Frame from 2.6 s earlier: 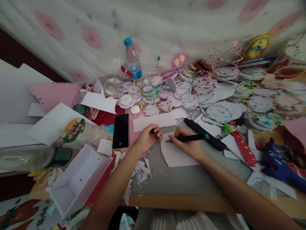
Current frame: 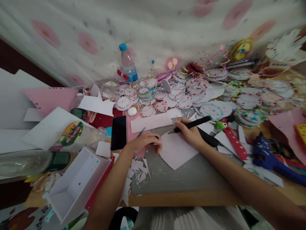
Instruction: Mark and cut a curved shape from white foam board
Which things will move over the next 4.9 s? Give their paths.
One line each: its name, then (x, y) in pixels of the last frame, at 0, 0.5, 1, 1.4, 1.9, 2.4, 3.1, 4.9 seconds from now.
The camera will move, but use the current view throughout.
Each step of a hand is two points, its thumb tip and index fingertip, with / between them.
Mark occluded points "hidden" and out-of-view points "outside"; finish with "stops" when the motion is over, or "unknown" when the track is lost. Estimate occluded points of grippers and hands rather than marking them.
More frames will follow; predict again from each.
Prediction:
black marker with green end: (191, 125) (195, 145) (187, 149) (188, 151) (207, 150) (245, 196) hidden outside
black marker cap: (157, 137) (166, 156) (166, 156) (166, 156) (169, 156) (190, 187) outside hidden
left hand: (163, 143)/(158, 147) (175, 165)/(174, 171) (175, 164)/(172, 169) (175, 164)/(173, 169) (182, 165)/(173, 163) (212, 206)/(199, 192) outside unknown
right hand: (175, 121)/(178, 128) (177, 140)/(180, 142) (173, 143)/(174, 144) (173, 146)/(175, 148) (194, 142)/(189, 141) (215, 183)/(206, 187) unknown

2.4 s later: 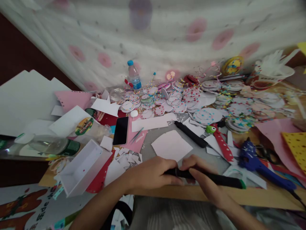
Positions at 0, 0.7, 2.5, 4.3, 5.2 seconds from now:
black marker with green end: (210, 178) hidden (187, 202) hidden (178, 141)
black marker cap: (171, 172) (186, 225) (161, 202) hidden (162, 158)
left hand: (184, 185)/(179, 178) outside/(178, 224) (166, 173)/(192, 170) (138, 147)/(132, 160) (169, 166)/(159, 163)

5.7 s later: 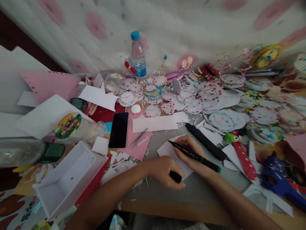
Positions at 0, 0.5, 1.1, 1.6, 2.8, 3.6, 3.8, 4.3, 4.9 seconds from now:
black marker cap: (175, 176) (176, 173) (178, 182) (178, 181) (144, 135) stops
left hand: (185, 188)/(170, 181) (187, 186)/(174, 181) (182, 190)/(173, 185) (183, 189)/(173, 184) (150, 128)/(144, 137) stops
right hand: (176, 148)/(176, 143) (175, 147)/(179, 148) (175, 149)/(178, 151) (177, 149)/(181, 152) (177, 151)/(176, 150) (176, 158)/(174, 156) (177, 161)/(178, 162) (182, 162)/(184, 165) (183, 164)/(186, 167)

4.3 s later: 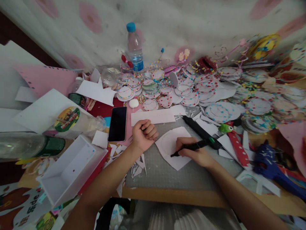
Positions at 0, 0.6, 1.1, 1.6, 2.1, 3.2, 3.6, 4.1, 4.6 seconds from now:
black marker with green end: (193, 146) (194, 147) (196, 147) (199, 127) (184, 136) (180, 152) (181, 154) (187, 155) (207, 144)
black marker cap: (142, 128) (143, 128) (143, 128) (173, 160) (178, 178) (178, 183) (177, 183) (177, 182) (173, 165)
squarish white foam board piece: (175, 148) (175, 148) (175, 148) (175, 144) (168, 147) stops
left hand: (148, 122)/(142, 130) (148, 121)/(142, 130) (149, 121)/(143, 130) (181, 167)/(169, 164) (186, 191)/(173, 182) (183, 192)/(172, 185) (184, 192)/(171, 185) (184, 193)/(172, 184) (183, 176)/(169, 169)
right hand: (178, 151)/(180, 154) (179, 153)/(182, 156) (182, 153)/(186, 157) (183, 126)/(185, 128) (167, 132)/(166, 132) (167, 144)/(169, 146) (169, 144)/(171, 147) (175, 143)/(179, 149) (189, 136)/(191, 139)

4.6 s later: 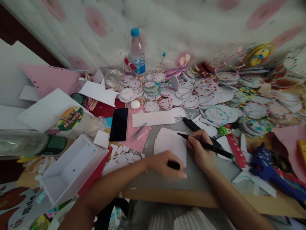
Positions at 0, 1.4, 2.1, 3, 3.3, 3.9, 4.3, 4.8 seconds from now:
black marker with green end: (207, 146) (194, 156) (207, 171) (203, 165) (203, 178) (192, 186) (199, 184) (199, 180)
black marker cap: (174, 165) (173, 161) (172, 151) (159, 132) (158, 132) (158, 131) (160, 133) (161, 133)
left hand: (184, 175)/(169, 169) (181, 168)/(168, 163) (183, 159)/(169, 157) (169, 131)/(161, 142) (167, 130)/(161, 141) (167, 129)/(161, 141) (170, 131)/(162, 143) (170, 131)/(162, 143)
right hand: (189, 138)/(191, 140) (179, 144)/(182, 149) (188, 157)/(193, 163) (186, 151)/(186, 154) (186, 161)/(186, 164) (175, 170)/(172, 171) (179, 170)/(179, 174) (179, 168)/(180, 172)

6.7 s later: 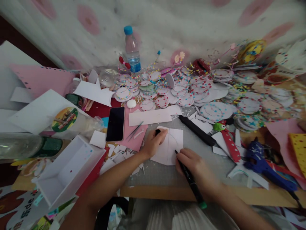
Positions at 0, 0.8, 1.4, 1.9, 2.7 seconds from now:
black marker with green end: (191, 180) (235, 178) (261, 192) (220, 169) (212, 169)
black marker cap: (158, 132) (158, 126) (153, 201) (182, 193) (183, 191)
left hand: (167, 129)/(159, 141) (168, 124)/(158, 135) (168, 194)/(165, 201) (190, 190)/(188, 166) (189, 185)/(188, 164)
right hand: (179, 160)/(181, 169) (204, 156)/(205, 153) (236, 173)/(233, 165) (199, 156)/(200, 151) (191, 155)/(192, 159)

